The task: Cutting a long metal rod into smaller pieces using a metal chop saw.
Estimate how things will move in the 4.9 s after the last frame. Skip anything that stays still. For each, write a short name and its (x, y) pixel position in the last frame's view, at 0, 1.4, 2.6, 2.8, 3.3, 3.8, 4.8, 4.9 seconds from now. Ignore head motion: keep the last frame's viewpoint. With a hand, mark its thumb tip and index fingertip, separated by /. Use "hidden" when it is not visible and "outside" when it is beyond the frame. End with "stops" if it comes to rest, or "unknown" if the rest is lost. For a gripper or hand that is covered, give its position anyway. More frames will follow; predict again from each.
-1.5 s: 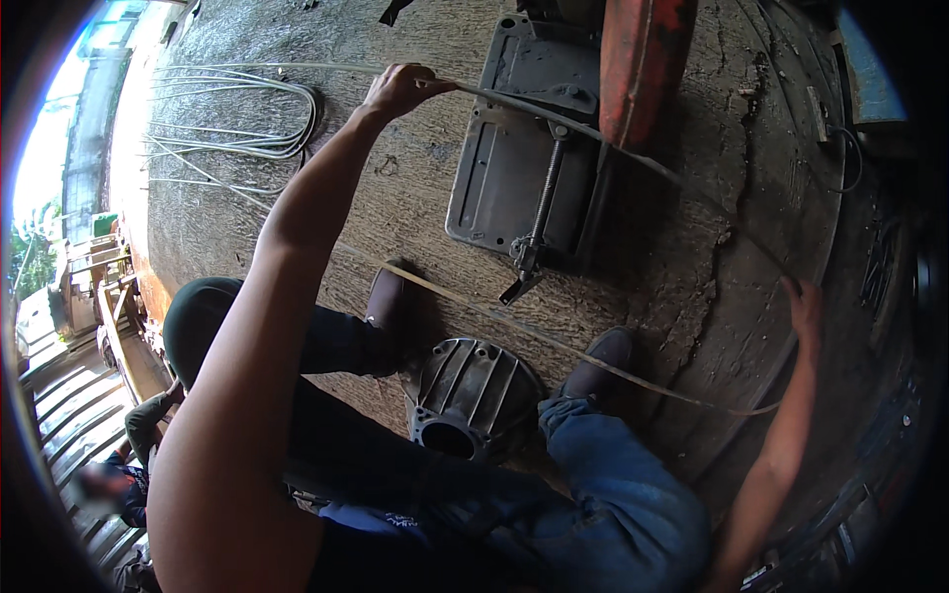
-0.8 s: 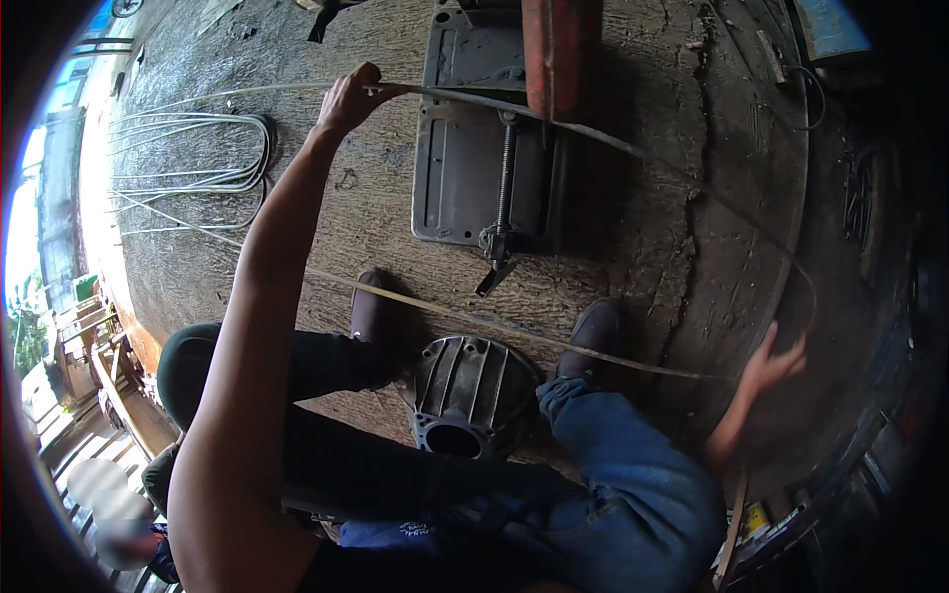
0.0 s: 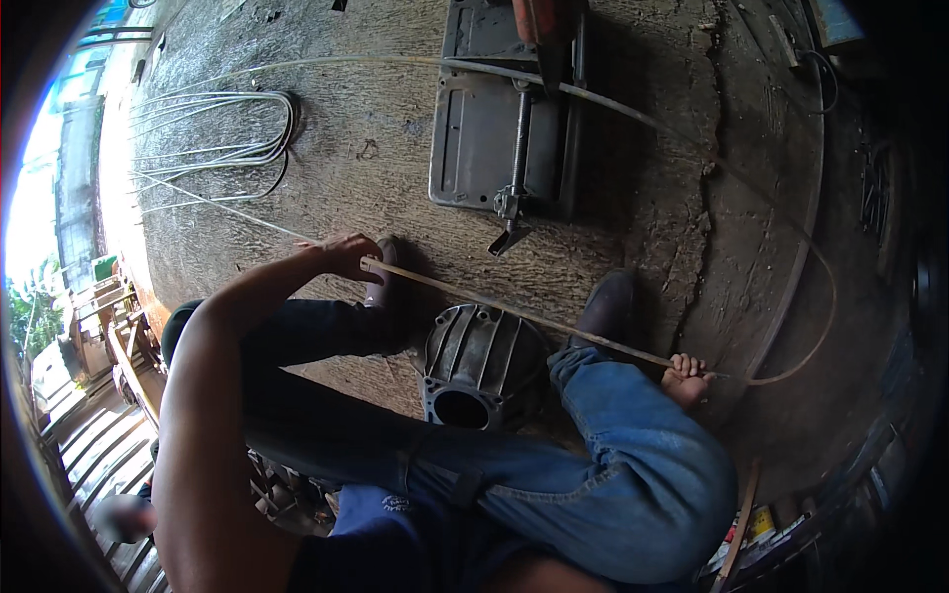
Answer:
long U-bent metal rod: (632, 113) (630, 102) (609, 106) (608, 101) (607, 96) (610, 105) (632, 97) (628, 97)
left hand: (379, 278)/(378, 257) (462, 248)/(461, 229) (504, 80)/(514, 79) (505, 78)/(509, 76) (512, 77)/(500, 78) (402, 53)/(390, 49) (442, 60)/(434, 56) (436, 61)/(433, 58)
right hand: (715, 372)/(702, 358) (779, 414)/(771, 408) (618, 114)/(635, 118) (619, 109)/(640, 114) (618, 106)/(641, 113) (618, 113)/(645, 117) (684, 126)/(703, 131) (683, 127)/(703, 132)

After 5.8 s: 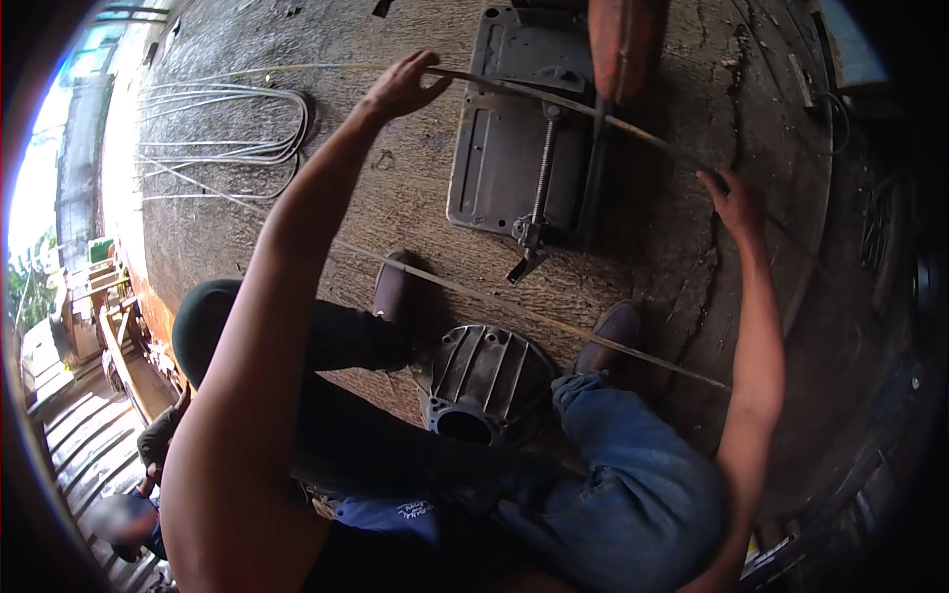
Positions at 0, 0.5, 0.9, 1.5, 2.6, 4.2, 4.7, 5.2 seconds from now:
long U-bent metal rod: (647, 138) (676, 158) (652, 145) (652, 135) (643, 131) stops
left hand: (447, 82)/(438, 63) (409, 74)/(407, 66) (407, 182)/(401, 164) (398, 305)/(402, 300) (452, 258)/(452, 243) (446, 74)/(441, 61) (548, 99)/(544, 96) (557, 104)/(549, 108)
right hand: (701, 173)/(722, 177) (724, 370)/(740, 380) (684, 389)/(671, 364) (707, 409)/(692, 398) (716, 398)/(703, 384) (660, 153)/(675, 155) stops

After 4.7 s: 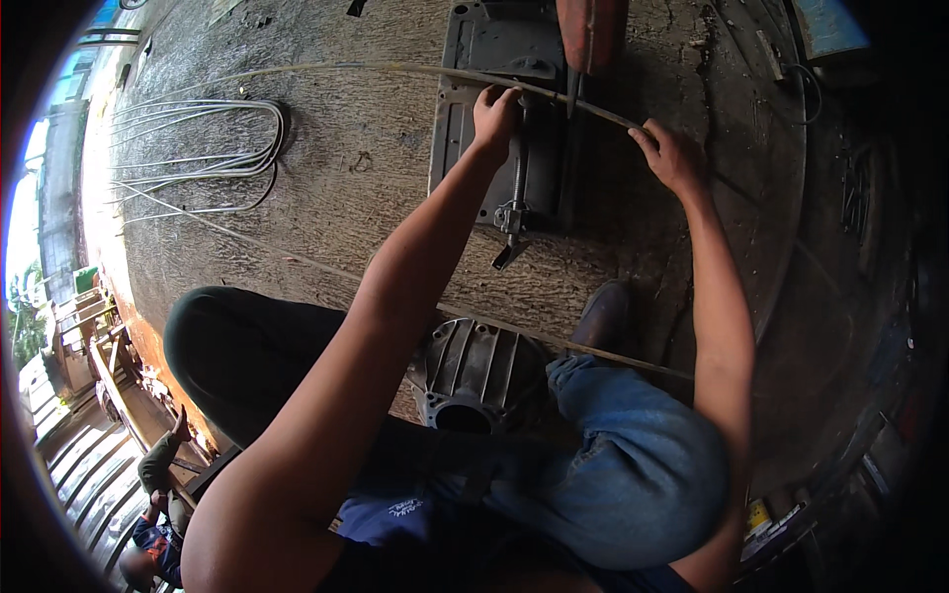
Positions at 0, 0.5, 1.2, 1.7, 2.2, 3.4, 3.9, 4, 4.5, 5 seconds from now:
long U-bent metal rod: (614, 117) (614, 117) (634, 98) (631, 109) (556, 85) (616, 123) (640, 132) (640, 132) (632, 128) (622, 120)
left hand: (520, 89)/(516, 87) (529, 93)/(522, 97) (510, 89)/(506, 86) (512, 106)/(513, 92) (467, 86)/(465, 69) (395, 116)/(387, 103) (443, 111)/(435, 102) (430, 133)/(424, 128) (405, 291)/(411, 283) (415, 300)/(417, 296)
right hand: (633, 131)/(650, 135) (633, 130)/(652, 135) (650, 109)/(663, 114) (645, 118)/(662, 124) (640, 124)/(658, 129) (623, 130)/(643, 136) (697, 206)/(710, 200) (728, 286)/(745, 292) (711, 365)/(702, 354) (727, 370)/(716, 362)

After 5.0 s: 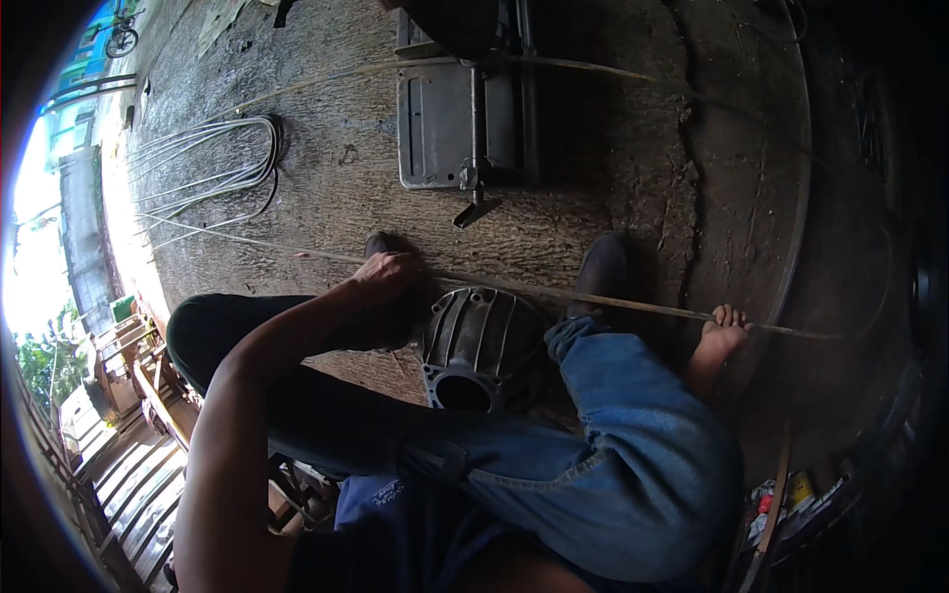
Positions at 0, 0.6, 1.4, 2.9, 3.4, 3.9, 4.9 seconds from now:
long U-bent metal rod: (593, 67) (600, 70) (598, 77) (643, 301) (638, 293) (641, 299) (526, 56)
chop saw with red blade guard: (452, 22) (452, 22) outside (418, 20) (395, 27) (396, 24) (354, 49)
left hand: (411, 277)/(414, 273) (327, 151)/(326, 129) outside (324, 143)/(303, 106) (285, 149)/(268, 106) (288, 142)/(275, 102) (231, 192)/(280, 140)
right hand: (755, 327)/(741, 318) (750, 317)/(736, 301) (728, 20)/(731, 19) (574, 58)/(552, 65) (564, 56)/(546, 76) (560, 59)/(542, 76) (580, 46)/(562, 54)

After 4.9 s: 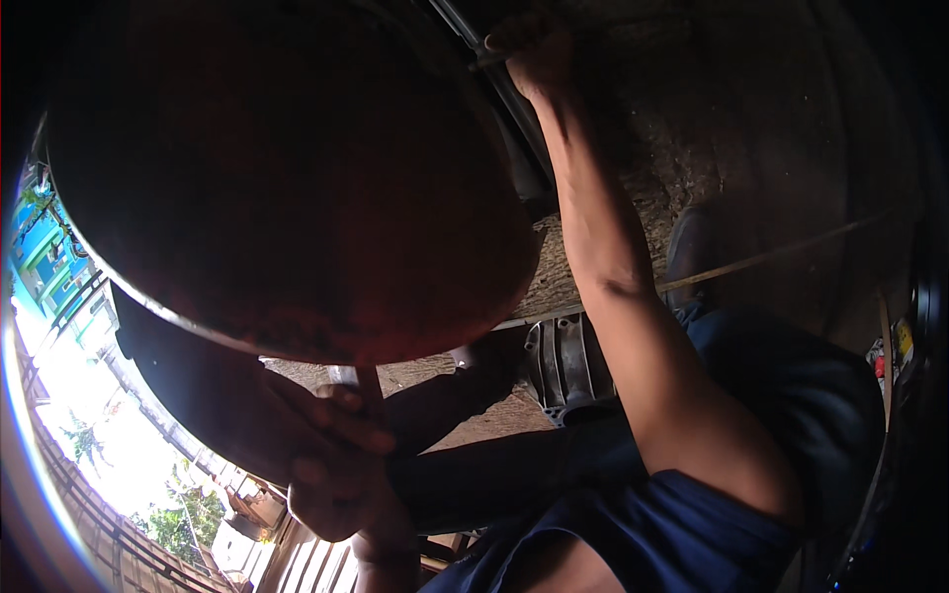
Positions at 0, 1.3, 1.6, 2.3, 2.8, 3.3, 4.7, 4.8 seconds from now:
long U-bent metal rod: (483, 62) (482, 63) (482, 64) (487, 60) (484, 60) (701, 272) stops
chop saw with red blade guard: (289, 185) (287, 186) (289, 190) (307, 176) (301, 185) (300, 194) (307, 185) (312, 178)
left hand: (302, 468)/(298, 373) (307, 484)/(296, 388) (312, 482)/(299, 390) (336, 445)/(321, 369) (338, 455)/(315, 375) (344, 452)/(332, 383) (343, 442)/(340, 376) (346, 428)/(345, 370)
right hand: (528, 7)/(515, 28) (550, 4)/(542, 32) (555, 5)/(542, 31) (552, 3)/(541, 37) (551, 9)/(545, 40) (551, 9)/(544, 38) (544, 6)/(542, 38) (541, 6)/(536, 34)

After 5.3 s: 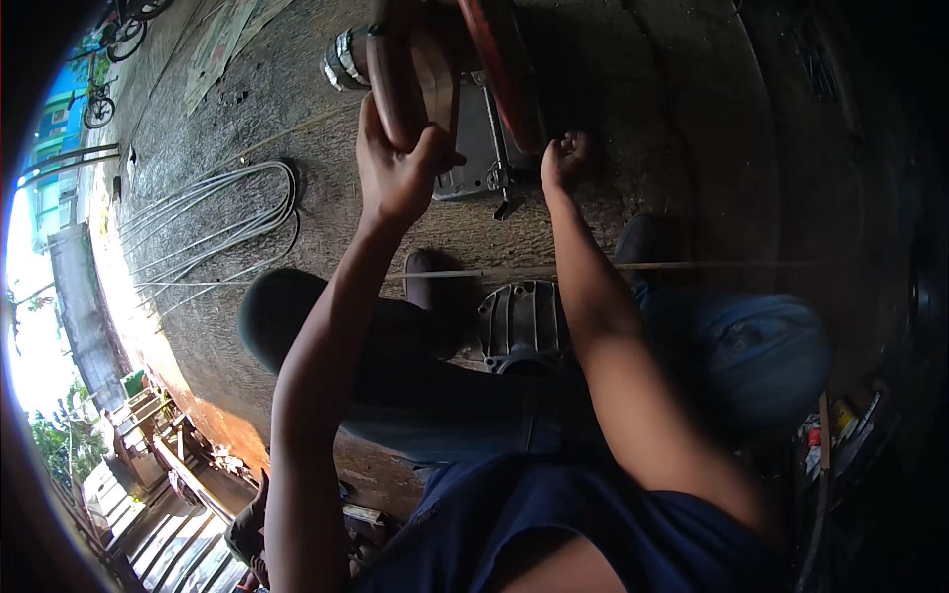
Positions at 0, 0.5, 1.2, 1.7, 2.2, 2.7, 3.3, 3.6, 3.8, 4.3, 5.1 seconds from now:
chop saw with red blade guard: (472, 67) (472, 71) (471, 72) (477, 65) (478, 60) (473, 70) (477, 82) (474, 72) (471, 65) (467, 38) (469, 49)
metal vise screw crank handle: (506, 208) (498, 234) (517, 221) (514, 211) (516, 218) (507, 222) (507, 207) (516, 214) (503, 207) (504, 206) (523, 211)
left hand: (434, 127)/(403, 93) (449, 105)/(416, 79) (446, 103)/(419, 85) (427, 108)/(407, 90) (424, 96)/(413, 85) (431, 101)/(417, 87) stops
right hand: (552, 140)/(564, 134) (498, 196)/(510, 202) (521, 191)/(551, 199) (484, 196)/(497, 194) (482, 196)/(490, 194) (523, 187)/(504, 195) (518, 186)/(504, 189) (497, 219)/(515, 203) (475, 196)/(499, 195) (483, 191)/(506, 199) (539, 173)/(522, 184)

